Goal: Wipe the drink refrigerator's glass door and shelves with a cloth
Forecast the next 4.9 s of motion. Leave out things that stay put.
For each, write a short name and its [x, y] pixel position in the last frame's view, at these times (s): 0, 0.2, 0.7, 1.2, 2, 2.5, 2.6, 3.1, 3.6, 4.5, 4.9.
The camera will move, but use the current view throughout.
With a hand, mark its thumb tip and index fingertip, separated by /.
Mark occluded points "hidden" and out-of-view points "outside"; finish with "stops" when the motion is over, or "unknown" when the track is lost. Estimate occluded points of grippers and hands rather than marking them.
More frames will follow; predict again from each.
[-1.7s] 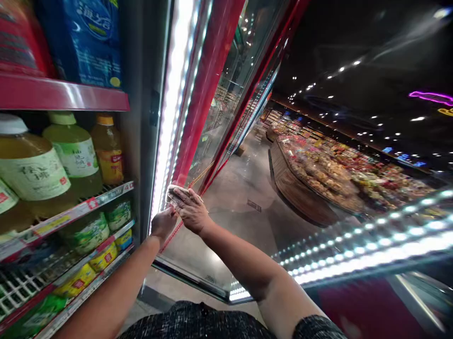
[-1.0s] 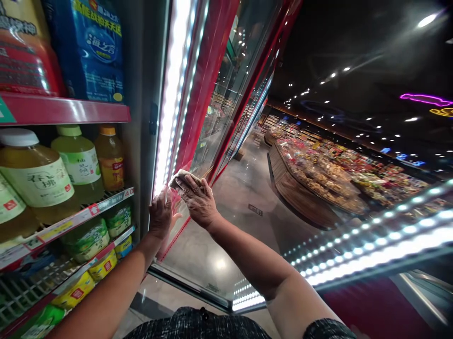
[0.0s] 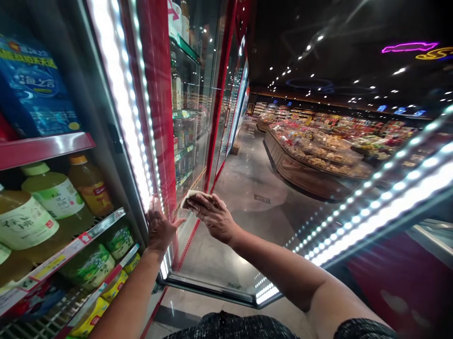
beige cleaning cloth: [198, 201] [210, 196] [225, 205] [252, 208] [306, 222] [340, 221] [325, 224] [337, 222] [339, 208] [283, 204] [271, 197]
left hand: [183, 214]/[156, 198] [184, 212]/[166, 194] [187, 211]/[169, 189] [197, 215]/[178, 188] [200, 216]/[177, 188] [201, 218]/[173, 189] [202, 217]/[173, 189] [203, 217]/[174, 189] [202, 217]/[173, 189] stops
right hand: [203, 212]/[188, 204] [214, 213]/[200, 205] [230, 218]/[217, 209] [254, 225]/[241, 215] [290, 231]/[291, 219] [311, 227]/[332, 221] [305, 229]/[322, 221] [311, 224]/[329, 212] [310, 216]/[331, 205] [270, 215]/[270, 202] [260, 208]/[259, 193]

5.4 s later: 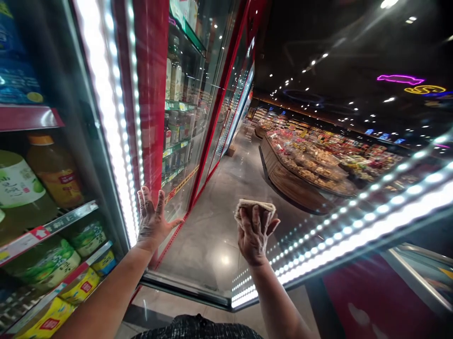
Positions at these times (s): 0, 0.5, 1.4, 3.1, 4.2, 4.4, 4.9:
beige cleaning cloth: [255, 212] [253, 198] [203, 192] [146, 158] [205, 170] [215, 166] [245, 182]
left hand: [181, 216]/[159, 189] [183, 217]/[153, 190] [180, 217]/[151, 192] [174, 213]/[145, 192] [176, 212]/[157, 188] [176, 213]/[157, 188] [186, 214]/[155, 183]
right hand: [240, 218]/[237, 204] [233, 209]/[233, 193] [197, 208]/[190, 191] [140, 175]/[125, 161] [196, 187]/[184, 172] [207, 188]/[197, 174] [237, 199]/[232, 184]

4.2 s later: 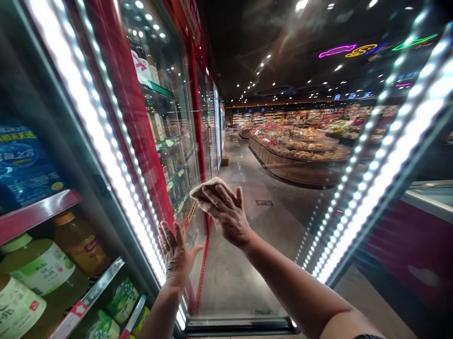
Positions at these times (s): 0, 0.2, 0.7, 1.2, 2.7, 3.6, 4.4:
beige cleaning cloth: [210, 190] [216, 183] [247, 187] [286, 191] [353, 185] [360, 161] [316, 167]
left hand: [198, 240]/[173, 223] [198, 241]/[173, 223] [207, 237]/[170, 219] stops
right hand: [207, 208]/[193, 199] [217, 206]/[204, 196] [247, 205]/[237, 194] [274, 206]/[268, 193] [330, 195]/[338, 176] [326, 176]/[339, 155] [290, 186]/[296, 164]

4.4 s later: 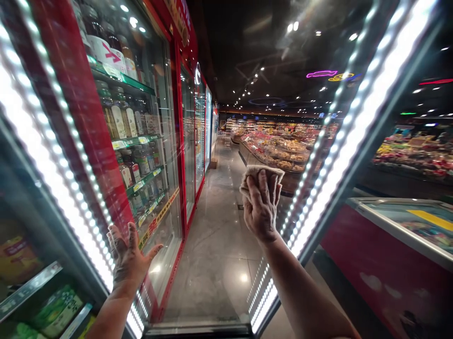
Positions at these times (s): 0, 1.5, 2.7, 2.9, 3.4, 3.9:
beige cleaning cloth: [262, 180] [171, 189] [100, 196] [88, 191] [82, 191] [86, 164]
left hand: [160, 241]/[127, 222] [152, 243]/[124, 226] [137, 230]/[96, 217] [135, 230]/[99, 218] [135, 232]/[97, 217] [137, 234]/[112, 215]
right hand: [241, 196]/[244, 175] [169, 207]/[153, 192] [103, 213]/[76, 206] [92, 213]/[70, 205] [82, 206]/[56, 197] [85, 191]/[51, 179]

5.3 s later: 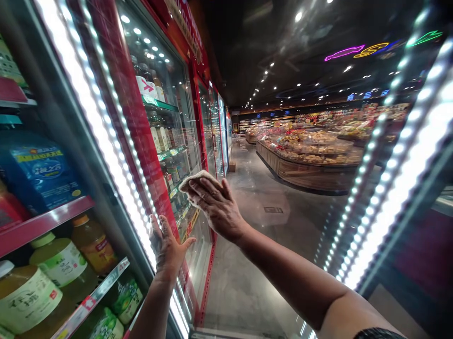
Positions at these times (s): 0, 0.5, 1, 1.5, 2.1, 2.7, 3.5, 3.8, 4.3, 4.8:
beige cleaning cloth: [198, 185] [234, 180] [257, 174] [272, 175] [313, 184] [327, 183] [332, 162] [335, 153] [308, 163] [311, 160]
left hand: [191, 234]/[159, 213] [191, 233]/[157, 214] [191, 232]/[167, 211] [201, 226]/[167, 210] [202, 226]/[166, 211] [204, 228]/[167, 213] [206, 224]/[175, 209] [204, 225]/[175, 210] [203, 225]/[175, 210] [202, 228]/[177, 211]
right hand: [200, 202]/[182, 192] [225, 201]/[215, 187] [247, 197]/[240, 179] [266, 197]/[259, 179] [291, 199]/[293, 179] [313, 197]/[322, 176] [318, 176]/[320, 156] [314, 173]/[322, 152] [298, 178]/[299, 158] [291, 180]/[291, 160]

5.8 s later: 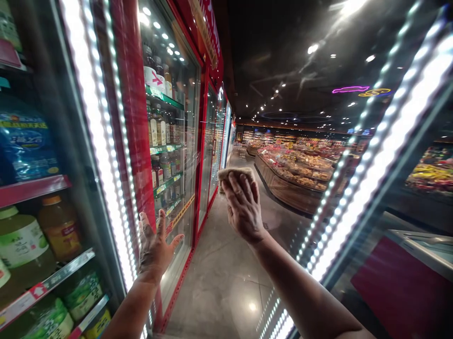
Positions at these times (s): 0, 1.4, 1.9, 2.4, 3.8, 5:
beige cleaning cloth: [236, 180] [195, 169] [162, 171] [143, 175] [148, 154] [240, 169]
left hand: [179, 230]/[159, 210] [164, 225]/[137, 201] [165, 224]/[136, 201] [164, 223]/[138, 201] [163, 224]/[147, 199] [164, 203]/[149, 178]
right hand: [233, 198]/[226, 178] [186, 191]/[177, 171] [163, 191]/[145, 174] [145, 190]/[124, 177] [154, 173]/[132, 152] [223, 186]/[221, 163]

